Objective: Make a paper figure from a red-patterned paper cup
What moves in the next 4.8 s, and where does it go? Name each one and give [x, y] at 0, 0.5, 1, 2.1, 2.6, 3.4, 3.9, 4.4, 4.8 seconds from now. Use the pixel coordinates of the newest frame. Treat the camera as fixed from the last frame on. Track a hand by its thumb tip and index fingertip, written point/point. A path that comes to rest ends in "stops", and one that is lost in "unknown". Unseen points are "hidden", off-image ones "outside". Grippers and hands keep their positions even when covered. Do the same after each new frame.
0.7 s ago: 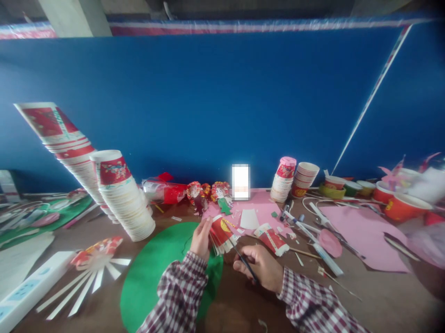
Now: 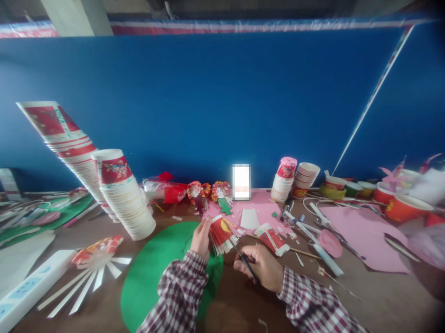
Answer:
red-patterned paper cup cut into strips: [222, 235] [224, 236] [226, 237] [227, 238] [227, 238] [198, 224] [202, 230] [207, 233] [208, 234]
black-handled scissors: [239, 253] [242, 257] [242, 255] [243, 255] [242, 253] [270, 222] [273, 226] [273, 221] [273, 222]
left hand: [214, 217]/[216, 220] [216, 218]/[219, 220] [219, 219]/[221, 221] [221, 220]/[223, 223] [218, 220]/[221, 222] [195, 218]/[203, 212] [200, 219]/[214, 215] [200, 218]/[215, 216] [203, 219]/[216, 218]
right hand: [234, 266]/[237, 267] [235, 268]/[235, 265] [235, 265]/[235, 264] [236, 265]/[239, 265] [236, 264]/[238, 263] [270, 230]/[271, 218] [281, 224]/[282, 214] [281, 221]/[281, 219] [281, 218]/[279, 216]

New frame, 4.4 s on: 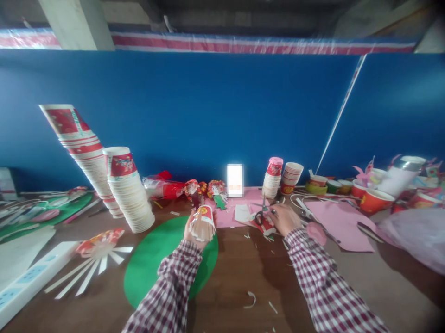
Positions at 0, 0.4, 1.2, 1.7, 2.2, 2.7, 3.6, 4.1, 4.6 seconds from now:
red-patterned paper cup cut into strips: [203, 222] [204, 223] [206, 222] [208, 225] [217, 227] [236, 222] stops
left hand: [197, 209]/[210, 208] [200, 210]/[212, 209] [201, 211]/[214, 209] [201, 212]/[216, 208] [208, 214]/[221, 207] [230, 225]/[226, 208] [230, 229]/[227, 210] [222, 220]/[223, 211] [231, 224]/[229, 211]

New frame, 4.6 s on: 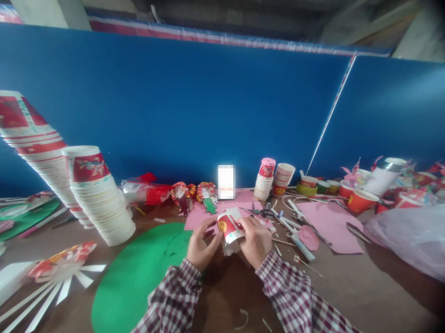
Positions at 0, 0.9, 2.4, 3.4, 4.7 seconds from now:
red-patterned paper cup cut into strips: [231, 230] [230, 234] [227, 240] [227, 246] [226, 253]
left hand: [221, 233]/[219, 218] [224, 236]/[220, 219] [217, 233]/[220, 224] [221, 233]/[224, 231] [226, 244]/[225, 232]
right hand: [237, 228]/[237, 224] [237, 230]/[236, 227] [231, 232]/[227, 224] [233, 234]/[229, 232] [225, 238]/[226, 233]

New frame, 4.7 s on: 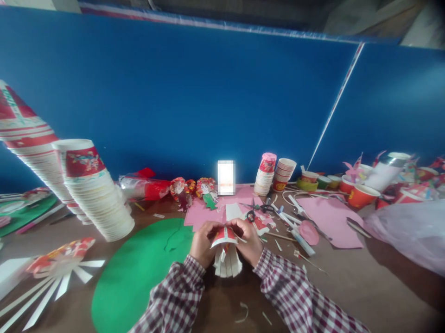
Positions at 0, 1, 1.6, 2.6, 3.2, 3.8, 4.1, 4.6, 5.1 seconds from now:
red-patterned paper cup cut into strips: [226, 248] [229, 248] [222, 249] [228, 251] [229, 247] [232, 244] [231, 243] stops
left hand: [226, 239]/[224, 228] [225, 232]/[224, 230] [225, 235]/[221, 225] [225, 234]/[225, 231] [225, 229]/[224, 230] stops
right hand: [225, 234]/[226, 228] [225, 235]/[226, 230] [229, 231]/[227, 230] [227, 229]/[226, 231] [229, 227]/[227, 228] [232, 230]/[228, 230] [231, 225]/[230, 227] stops

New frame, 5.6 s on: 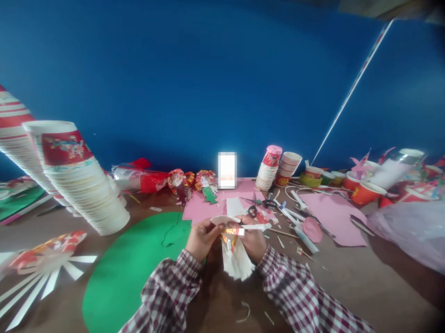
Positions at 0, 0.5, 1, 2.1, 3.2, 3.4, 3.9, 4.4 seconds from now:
right hand: [232, 223]/[228, 224] [231, 224]/[228, 225] [231, 224]/[229, 226] [228, 223]/[225, 225] [229, 223]/[227, 225] [229, 224]/[227, 226] [232, 226]/[228, 224] [226, 229]/[227, 233]

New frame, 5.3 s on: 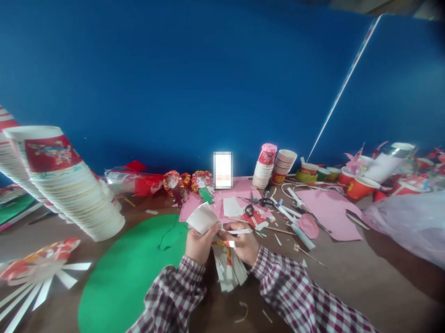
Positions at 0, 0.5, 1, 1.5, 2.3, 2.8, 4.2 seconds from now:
right hand: [219, 232]/[220, 240] [219, 231]/[220, 236] [223, 229]/[222, 232] [222, 231]/[221, 236] [220, 229]/[221, 236] [224, 226]/[223, 231] [220, 230]/[228, 239]

